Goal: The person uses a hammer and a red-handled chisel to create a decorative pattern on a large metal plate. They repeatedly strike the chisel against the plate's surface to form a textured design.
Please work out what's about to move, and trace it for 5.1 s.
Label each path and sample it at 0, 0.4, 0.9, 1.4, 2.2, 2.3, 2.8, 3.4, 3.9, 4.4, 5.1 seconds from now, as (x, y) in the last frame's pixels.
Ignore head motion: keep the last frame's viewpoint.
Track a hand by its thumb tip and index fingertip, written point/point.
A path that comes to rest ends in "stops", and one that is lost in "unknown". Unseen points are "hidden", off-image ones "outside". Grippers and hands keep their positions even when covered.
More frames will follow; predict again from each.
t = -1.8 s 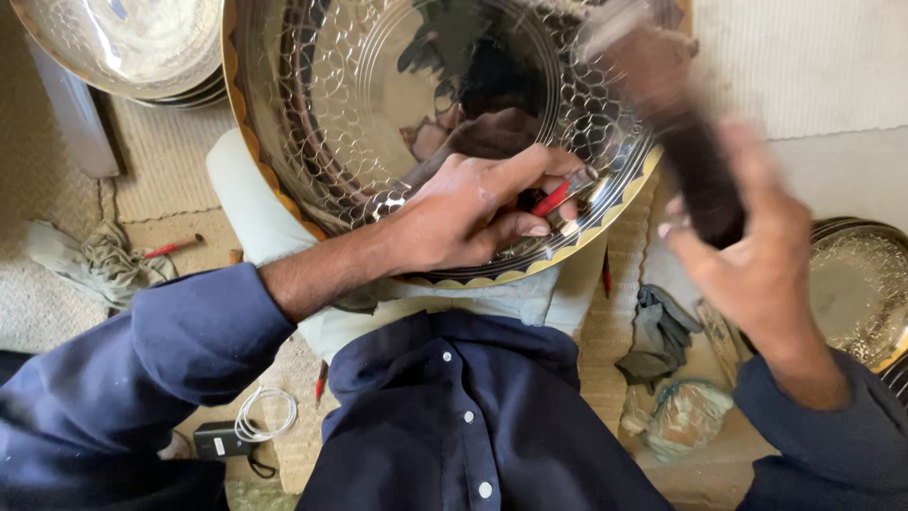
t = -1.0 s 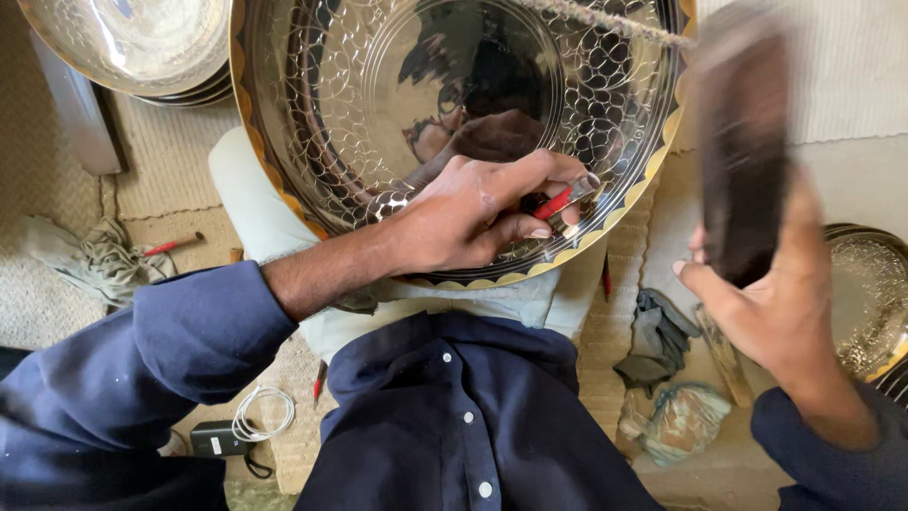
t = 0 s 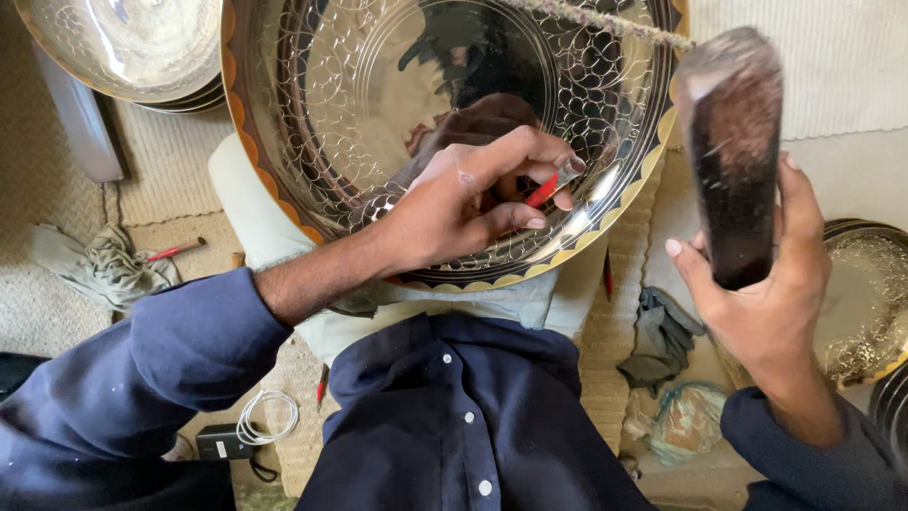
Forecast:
dark wooden mallet: (733, 159) (787, 137) (749, 121) (723, 111) (673, 127) (670, 128) (687, 121) (692, 120) (699, 137) (630, 163) (791, 196)
right hand: (678, 247)/(777, 171) (704, 231)/(845, 159) (687, 231)/(748, 126) (688, 219)/(728, 115) (691, 211)/(709, 121) (687, 208)/(727, 102) (686, 220)/(737, 100) (688, 224)/(702, 121) (684, 224)/(709, 132) (698, 217)/(728, 160) (673, 244)/(774, 205)

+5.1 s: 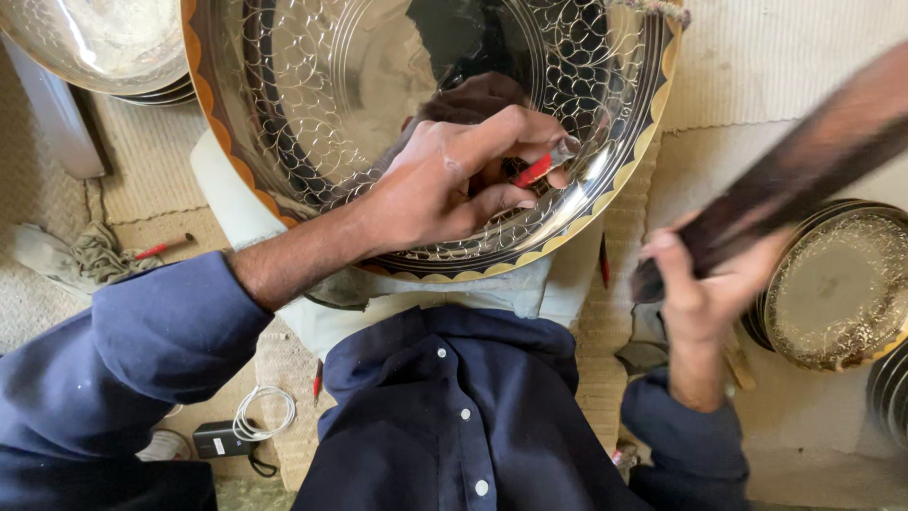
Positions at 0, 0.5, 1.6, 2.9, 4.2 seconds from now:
dark wooden mallet: (787, 173) (716, 110) (782, 117) (644, 154) (816, 95)
left hand: (539, 202)/(545, 138) (537, 195)/(546, 130) (538, 201)/(550, 134) (526, 201)/(558, 139) (532, 190)/(550, 118)
right hand: (668, 229)/(771, 184) (683, 198)/(751, 108) (667, 199)/(722, 130) (718, 207)/(730, 127) (684, 170)/(706, 97)

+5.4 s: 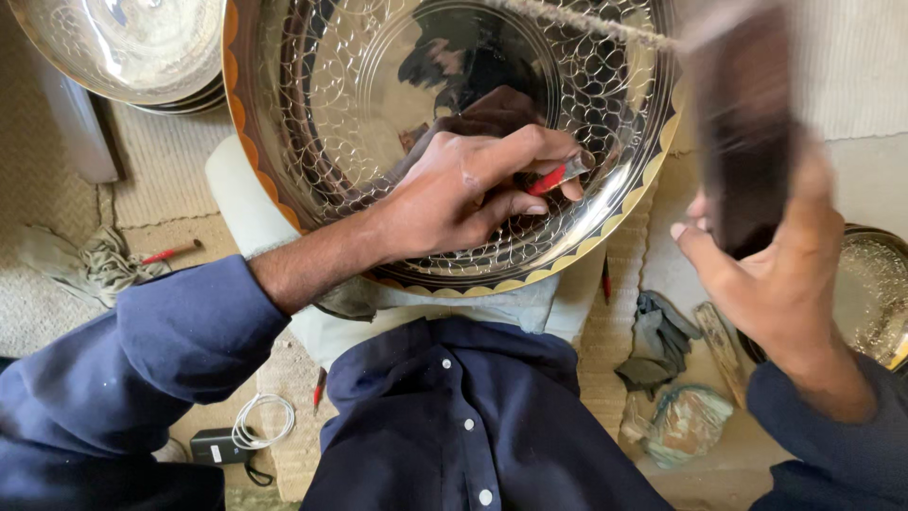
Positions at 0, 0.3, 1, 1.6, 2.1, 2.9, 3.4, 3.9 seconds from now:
dark wooden mallet: (743, 128) (821, 125) (736, 168) (656, 124) (666, 130) (692, 128) (767, 97) (725, 96)
red-handled chisel: (555, 176) (555, 173) (550, 152) (558, 155) (555, 157) (542, 135) (540, 131) (552, 132)
left hand: (542, 207)/(569, 143) (546, 201)/(565, 146) (548, 184)/(561, 123) (547, 184)/(567, 129) (548, 186)/(569, 126) (540, 158)/(558, 109) (549, 163)/(543, 96) (551, 164)/(552, 103)
right hand: (690, 219)/(758, 140) (690, 216)/(778, 120) (620, 243)/(688, 206) (736, 213)/(754, 151) (698, 214)/(745, 117) (674, 204)/(739, 105) (750, 173)/(845, 95) (738, 170)/(787, 75)

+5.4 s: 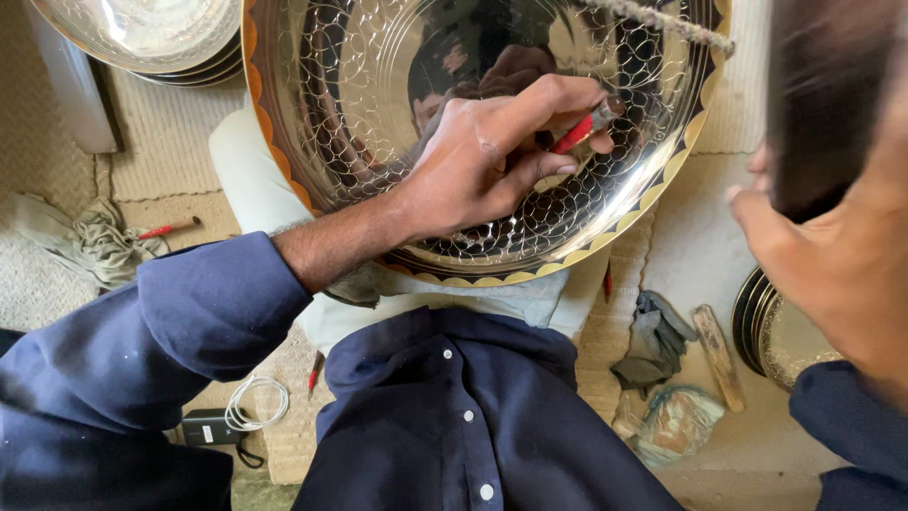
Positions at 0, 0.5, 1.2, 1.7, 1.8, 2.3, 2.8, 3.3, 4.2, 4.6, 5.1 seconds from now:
dark wooden mallet: (830, 99) (679, 132) (677, 130) (697, 124) (738, 110) (743, 112) (724, 211) (820, 282) (742, 160) (695, 164) (685, 157)
red-handled chisel: (579, 132) (566, 147) (572, 148) (569, 142) (563, 151) (563, 160) (561, 194) (570, 212) (569, 199) (561, 194) (569, 194)
left hand: (574, 169)/(589, 100) (568, 177)/(592, 112) (566, 180)/(591, 120) (564, 175)/(596, 104) (552, 181)/(581, 119) (542, 178)/(582, 126) (552, 232)/(578, 165) (557, 248)/(597, 176) (559, 235)/(583, 166) (558, 225)/(577, 154) (564, 229)/(584, 153)
right hand: (745, 189)/(852, 63) (764, 193)/(765, 88) (766, 199)/(761, 114) (735, 190)/(776, 110) (752, 191)/(819, 107) (708, 193)/(784, 108) (611, 250)/(682, 216) (733, 287)/(907, 261) (680, 257)/(763, 170) (696, 241)/(772, 151) (722, 236)/(739, 167)

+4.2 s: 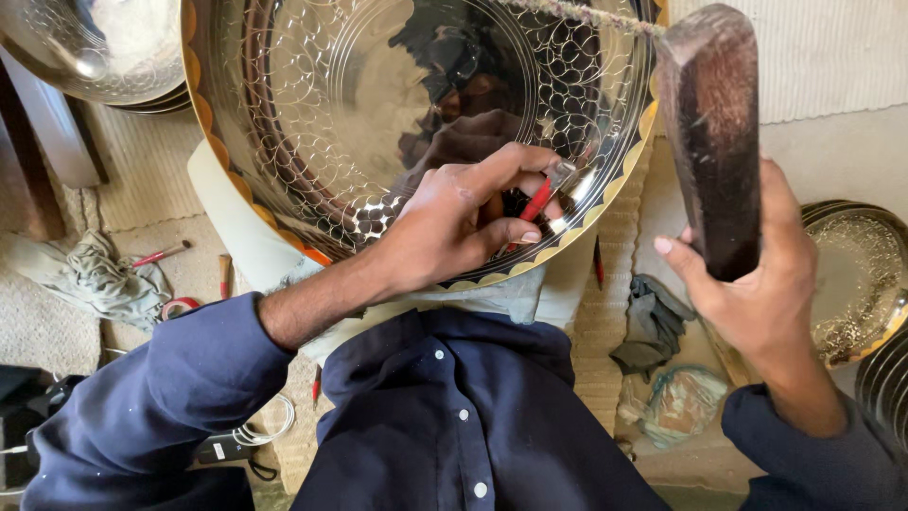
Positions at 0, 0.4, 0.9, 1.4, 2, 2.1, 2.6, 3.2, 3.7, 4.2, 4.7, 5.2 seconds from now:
dark wooden mallet: (714, 142) (668, 148) (657, 142) (625, 165) (753, 135) (674, 136) (758, 127) (635, 172) (693, 142) (638, 180) (702, 127) (770, 124)
left hand: (534, 233)/(552, 164) (532, 224)/(544, 153) (538, 228)/(550, 152) (541, 230)/(550, 155) (534, 233)/(551, 158) (539, 233)/(554, 159) (537, 234)/(554, 158) (542, 234)/(564, 156) (538, 230)/(553, 156) (529, 236)/(547, 169) (530, 223)/(539, 153) (527, 222)/(533, 154)
right hand: (660, 242)/(734, 151) (675, 224)/(741, 132) (699, 218)/(710, 151) (676, 234)/(708, 126) (684, 222)/(764, 102) (686, 227)/(702, 128) (678, 235)/(712, 142) (684, 234)/(718, 144) (667, 232)/(735, 134) (698, 240)/(736, 167) (722, 211)/(773, 120) (688, 212)/(748, 70)

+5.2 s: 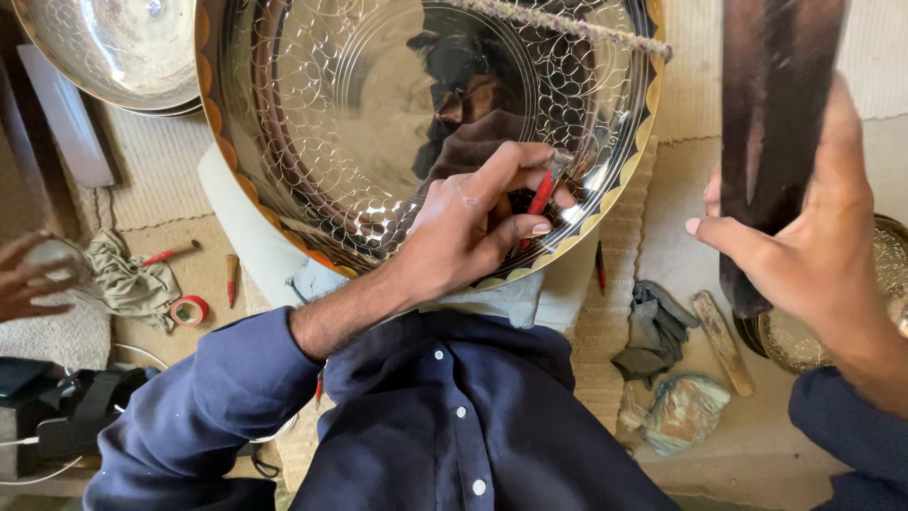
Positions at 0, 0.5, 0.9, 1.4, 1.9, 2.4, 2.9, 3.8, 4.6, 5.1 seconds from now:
dark wooden mallet: (776, 135) (792, 133) (660, 138) (648, 161) (647, 171) (675, 156) (729, 133) (707, 133) (662, 135) (680, 135)
left hand: (535, 226)/(543, 159) (537, 224)/(553, 156) (543, 224)/(555, 157) (540, 226)/(553, 159) (549, 226)/(556, 157) (544, 223)/(554, 157) (545, 223)/(559, 161) (544, 217)/(554, 153) (550, 216)/(562, 147) (546, 223)/(556, 156)
right hand: (694, 219)/(755, 82) (690, 215)/(733, 116) (702, 223)/(728, 107) (701, 226)/(730, 115) (694, 236)/(728, 129) (692, 244)/(729, 125) (700, 240)/(766, 111) (713, 215)/(796, 106) (704, 225)/(720, 104) (709, 225)/(728, 106)

